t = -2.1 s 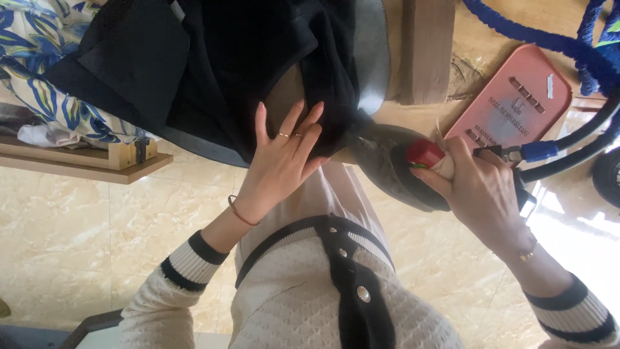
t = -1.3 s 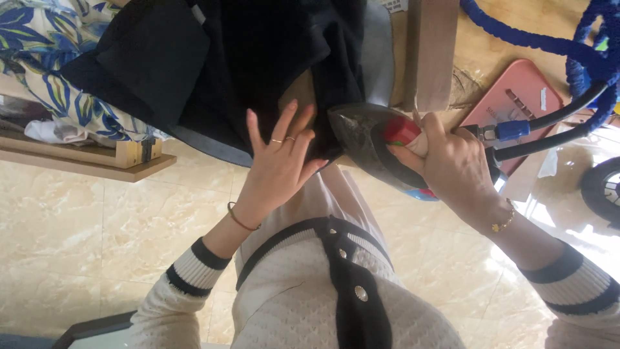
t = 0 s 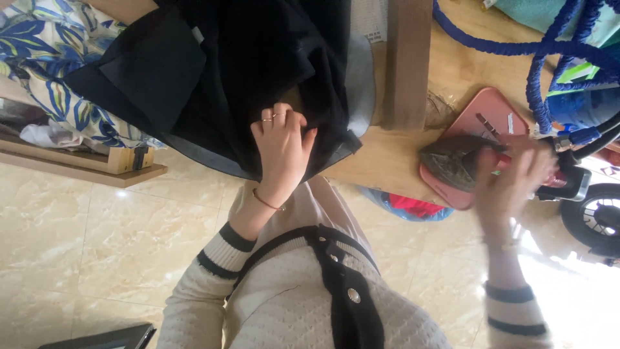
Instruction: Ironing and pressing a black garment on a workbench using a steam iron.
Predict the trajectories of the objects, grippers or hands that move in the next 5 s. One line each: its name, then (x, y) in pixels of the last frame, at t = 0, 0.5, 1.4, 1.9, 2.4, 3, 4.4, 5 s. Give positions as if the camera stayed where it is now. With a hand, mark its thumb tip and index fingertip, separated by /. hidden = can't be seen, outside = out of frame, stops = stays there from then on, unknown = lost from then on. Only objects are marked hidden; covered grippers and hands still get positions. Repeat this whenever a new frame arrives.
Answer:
black garment: (232, 82) (229, 75) (232, 64) (225, 64) (224, 61) (224, 63) (229, 65) (234, 66)
left hand: (312, 128)/(300, 126) (333, 139)/(327, 112) (306, 129)/(289, 101) (303, 138)/(304, 133) (305, 128)/(302, 113) (312, 122)/(307, 124) (327, 127)/(315, 146) (321, 138)/(319, 156)
right hand: (486, 150)/(495, 141) (352, 130)/(359, 116) (361, 136)/(342, 128) (341, 123)/(343, 107) (358, 131)/(331, 131) (353, 133)/(327, 126) (341, 127)/(333, 133) (326, 149)/(336, 139)

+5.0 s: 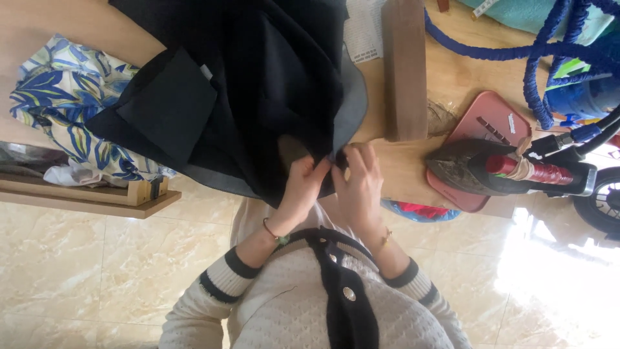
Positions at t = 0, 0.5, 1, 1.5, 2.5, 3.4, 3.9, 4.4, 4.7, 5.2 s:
black garment: (242, 97) (221, 80) (185, 60) (149, 68) (178, 58) (182, 66) (216, 59) (224, 62) (167, 42) (180, 68)
left hand: (329, 156)/(329, 174) (322, 135)/(318, 154) (276, 136)/(290, 155) (230, 92)/(240, 80) (235, 76)/(233, 57) (262, 69)/(258, 50) (200, 134)/(186, 116) unknown
right hand: (335, 166)/(344, 157) (363, 162)/(346, 150) (358, 21)/outside (264, 111)/(235, 78) (280, 118)/(275, 110) (274, 118)/(257, 106) (330, 77)/(301, 68) (322, 78)/(295, 58) (293, 83)/(277, 85) (300, 111)/(285, 108)

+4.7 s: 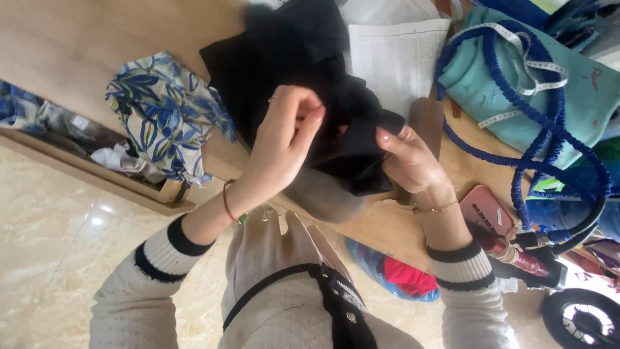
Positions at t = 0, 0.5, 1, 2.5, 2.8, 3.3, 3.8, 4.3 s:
black garment: (305, 82) (294, 100) (299, 105) (313, 124) (318, 134) (315, 144) stops
left hand: (321, 114)/(324, 110) (342, 162)/(336, 156) (341, 165)/(348, 164) (357, 188)/(360, 189) (345, 191)/(349, 196) (335, 199)/(335, 206) (328, 196)/(333, 193) (337, 189)/(336, 176)
right hand: (374, 131)/(361, 129) (362, 153)/(351, 148) (370, 155)/(358, 149) (367, 183)/(361, 174) (365, 198)/(362, 187) (365, 198)/(362, 202) (362, 202)/(356, 205) (363, 204)/(357, 205)

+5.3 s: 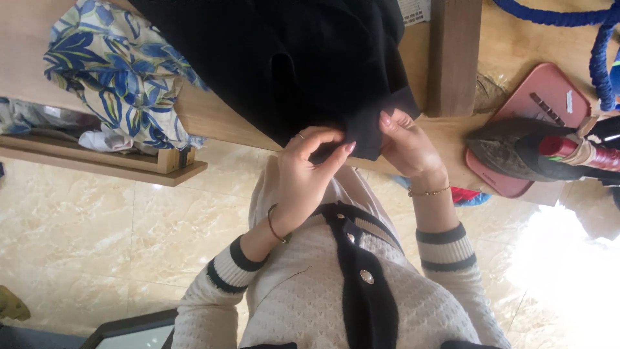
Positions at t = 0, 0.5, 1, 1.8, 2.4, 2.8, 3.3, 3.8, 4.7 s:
black garment: (295, 63) (295, 67) (295, 66) (295, 67) (297, 68) (301, 66) (305, 67) (300, 67) (283, 44)
left hand: (355, 148)/(345, 139) (359, 152)/(348, 151) (361, 151)/(355, 150) (326, 134)/(349, 145) (340, 142)/(341, 155) (343, 140)/(346, 154) (341, 125)/(367, 145) (358, 146)/(362, 148) (216, 127)/(227, 129)
right hand: (378, 115)/(368, 125) (378, 116)/(367, 125) (379, 118)/(367, 126) (381, 115)/(372, 125) (392, 113)/(371, 125) (376, 154)/(374, 146) (382, 147)/(381, 146) (375, 152)/(375, 146) (422, 84)/(429, 60)

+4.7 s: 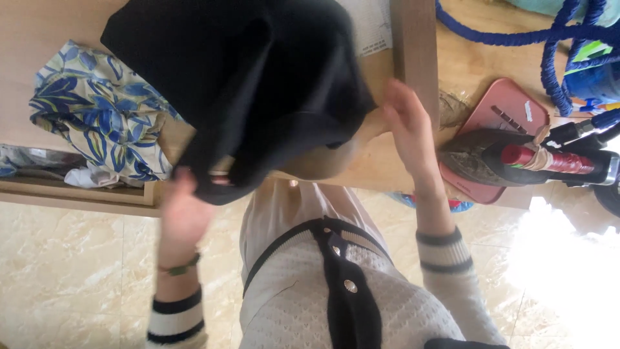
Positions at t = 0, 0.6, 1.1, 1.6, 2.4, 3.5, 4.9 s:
black garment: (252, 82) (228, 75) (221, 62) (175, 43) (245, 92) (254, 98) (256, 96)
left hand: (194, 161)/(204, 162) (63, 87)/(52, 122) (269, 125)/(283, 103) (239, 95)/(225, 92) (298, 195)/(306, 183) (341, 173)/(344, 146) (344, 174)/(342, 143)
right hand: (384, 107)/(389, 86) (375, 80)/(365, 73) (376, 75)/(367, 33) (274, 72)/(270, 52) (374, 112)/(356, 101) (362, 116)/(365, 122) (350, 132)/(354, 134)

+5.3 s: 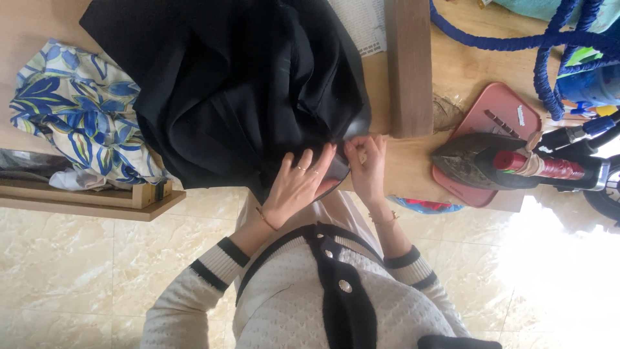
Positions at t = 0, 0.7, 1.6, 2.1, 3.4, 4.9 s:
steam iron with red handle: (515, 165) (515, 165) (515, 165) (515, 165) (515, 165) (429, 207)
black garment: (247, 97) (239, 91) (237, 98) (232, 98) (241, 91) (241, 91)
left hand: (337, 179)/(336, 148) (338, 183)/(338, 144) (335, 186)/(335, 145) (335, 199)/(341, 150) (323, 174)/(346, 149) (311, 176)/(339, 153)
right hand: (347, 144)/(351, 148) (347, 140)/(351, 142) (364, 152)/(370, 133) (340, 197)/(340, 167) (562, 194)/outside (414, 205)/(434, 183)

